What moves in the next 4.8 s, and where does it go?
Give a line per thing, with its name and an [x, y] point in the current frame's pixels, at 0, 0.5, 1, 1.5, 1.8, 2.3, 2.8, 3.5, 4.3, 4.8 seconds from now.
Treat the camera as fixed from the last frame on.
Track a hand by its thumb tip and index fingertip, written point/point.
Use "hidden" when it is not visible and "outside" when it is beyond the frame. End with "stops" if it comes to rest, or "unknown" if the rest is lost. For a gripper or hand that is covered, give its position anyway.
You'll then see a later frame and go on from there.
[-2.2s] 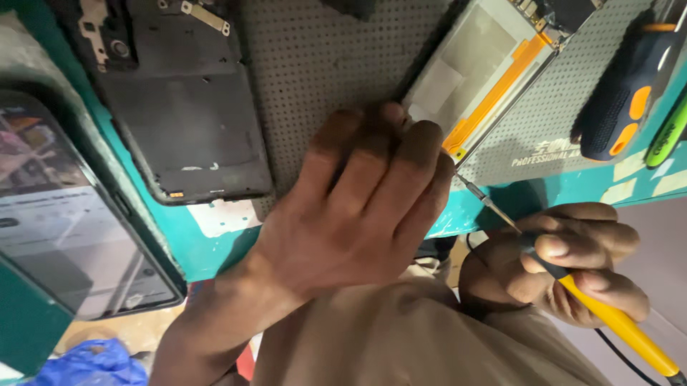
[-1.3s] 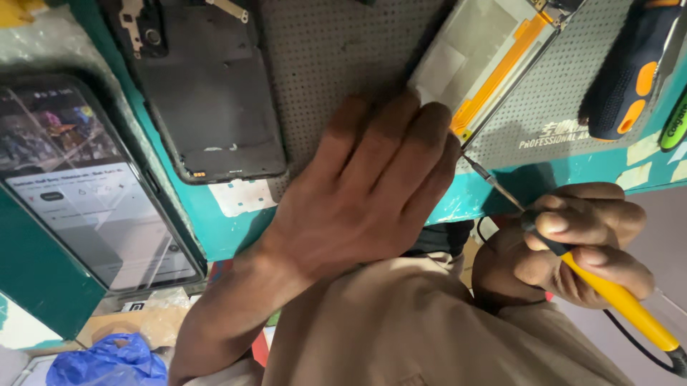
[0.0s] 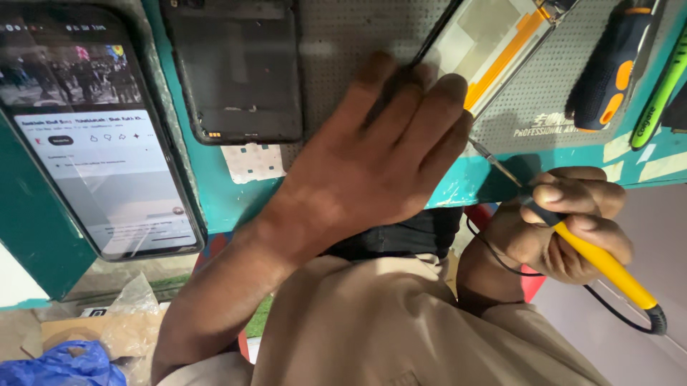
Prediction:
yellow soldering iron: [571, 237] [570, 239] [576, 239] [575, 238] [575, 237] [572, 237] [556, 246] [552, 249] [548, 252] [545, 251]
left hand: [421, 137]/[435, 108] [432, 129]/[432, 103] [433, 132]/[427, 113] [428, 129]/[425, 113] [421, 135]/[424, 114] [422, 137]/[417, 119] [429, 140]/[419, 113] [425, 139]/[424, 110] stops
right hand: [547, 197]/[579, 218] [543, 197]/[578, 211] [558, 201]/[586, 217] [556, 198]/[583, 213] [560, 191]/[585, 212] [556, 195]/[578, 214] [542, 201]/[566, 218] [537, 200]/[560, 223] [535, 202]/[550, 227] [504, 228]/[551, 228]

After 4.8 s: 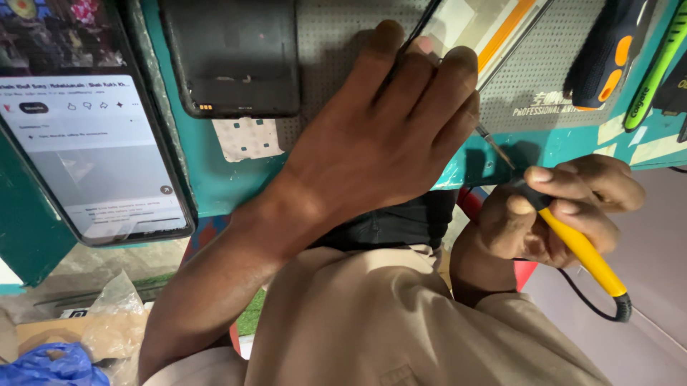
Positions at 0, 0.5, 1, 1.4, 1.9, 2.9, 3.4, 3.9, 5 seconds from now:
yellow soldering iron: [556, 225] [558, 220] [545, 213] [544, 214] [538, 238] [539, 236] [546, 231] [555, 253] [565, 203]
left hand: [433, 110]/[437, 83] [429, 112]/[436, 84] [424, 104]/[426, 86] [431, 95]/[420, 81] [414, 98]/[419, 92] [410, 96]/[419, 86] [417, 99]/[417, 88] [409, 89]/[412, 89] [426, 109]/[436, 83]
right hand: [515, 203]/[560, 204] [528, 219]/[572, 214] [526, 205]/[562, 213] [527, 194]/[553, 214] [526, 241]/[549, 244] [518, 224]/[535, 226] [531, 227]/[561, 220] [541, 231]/[580, 228] [519, 181]/[574, 187]

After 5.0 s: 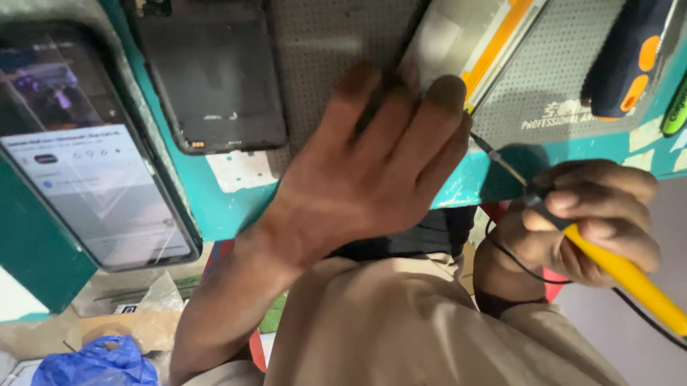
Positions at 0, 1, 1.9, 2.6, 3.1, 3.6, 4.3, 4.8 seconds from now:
yellow soldering iron: [580, 238] [599, 236] [593, 241] [591, 239] [591, 238] [592, 240] [589, 238] [583, 234]
left hand: [415, 138]/[425, 110] [412, 161]/[403, 138] [408, 150]/[401, 132] [408, 143]/[399, 125] [412, 141]/[403, 124] [406, 141]/[401, 123] [401, 126]/[399, 104] [406, 126]/[399, 102]
right hand: [527, 211]/[592, 219] [560, 199]/[635, 226] [550, 205]/[616, 231] [556, 203]/[616, 231] [560, 193]/[614, 229] [559, 191]/[615, 228] [542, 201]/[608, 225] [537, 210]/[600, 223]

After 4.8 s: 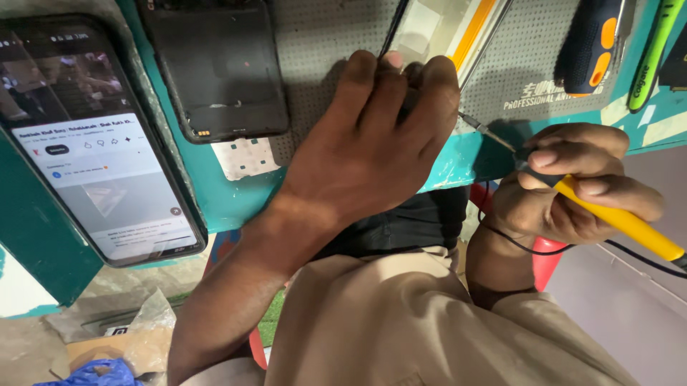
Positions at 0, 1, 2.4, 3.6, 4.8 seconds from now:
left hand: [409, 100]/[402, 80] [418, 103]/[403, 83] [413, 105]/[403, 82] [421, 103]/[404, 87] [423, 105]/[406, 87]
right hand: [531, 174]/[588, 181] [549, 167]/[599, 184] [540, 173]/[593, 184] [546, 176]/[593, 181] [548, 179]/[593, 182]

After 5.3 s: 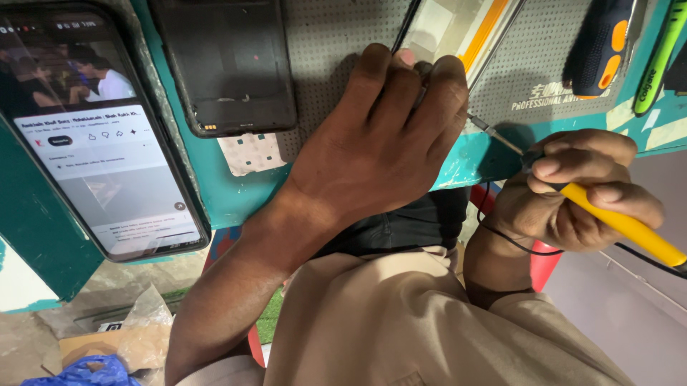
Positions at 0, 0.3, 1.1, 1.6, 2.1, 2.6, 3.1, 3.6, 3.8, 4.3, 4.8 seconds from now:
right hand: [548, 188]/[599, 181] [552, 179]/[596, 182] [548, 195]/[593, 181] [548, 194]/[590, 180] [557, 182]/[595, 180] [541, 193]/[591, 183] [543, 188]/[592, 185] [544, 191]/[596, 189] [534, 190]/[577, 174] [542, 178]/[595, 184] [560, 171]/[600, 176]

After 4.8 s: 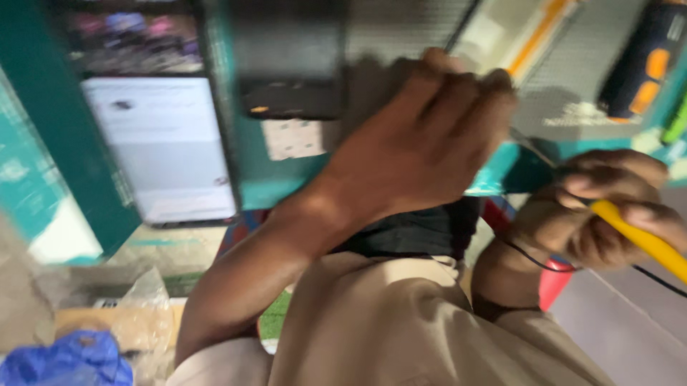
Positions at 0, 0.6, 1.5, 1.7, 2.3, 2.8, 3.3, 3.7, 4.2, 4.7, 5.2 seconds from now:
yellow soldering iron: [610, 213] [613, 240] [608, 271] [637, 277] [649, 271] [645, 285] [632, 281] [632, 280] [657, 289] outside [674, 253]
left hand: [473, 115]/[467, 89] [488, 160]/[470, 143] [499, 243]/[517, 209] [523, 225]/[547, 187] [537, 199]/[571, 158] [541, 215]/[571, 179] [537, 219]/[564, 182] [535, 214]/[561, 179] [542, 201]/[563, 167] [564, 145]/[597, 92] [526, 120]/[532, 91]
right hand: [581, 187]/[619, 194] [597, 220]/[626, 225] [585, 238]/[603, 243] [611, 245]/[644, 244] [631, 239]/[667, 237] [630, 261]/[662, 251] [622, 255]/[652, 248] [622, 251]/[650, 250] [640, 249]/[675, 263] [650, 252]/outside [628, 223]/[677, 227]

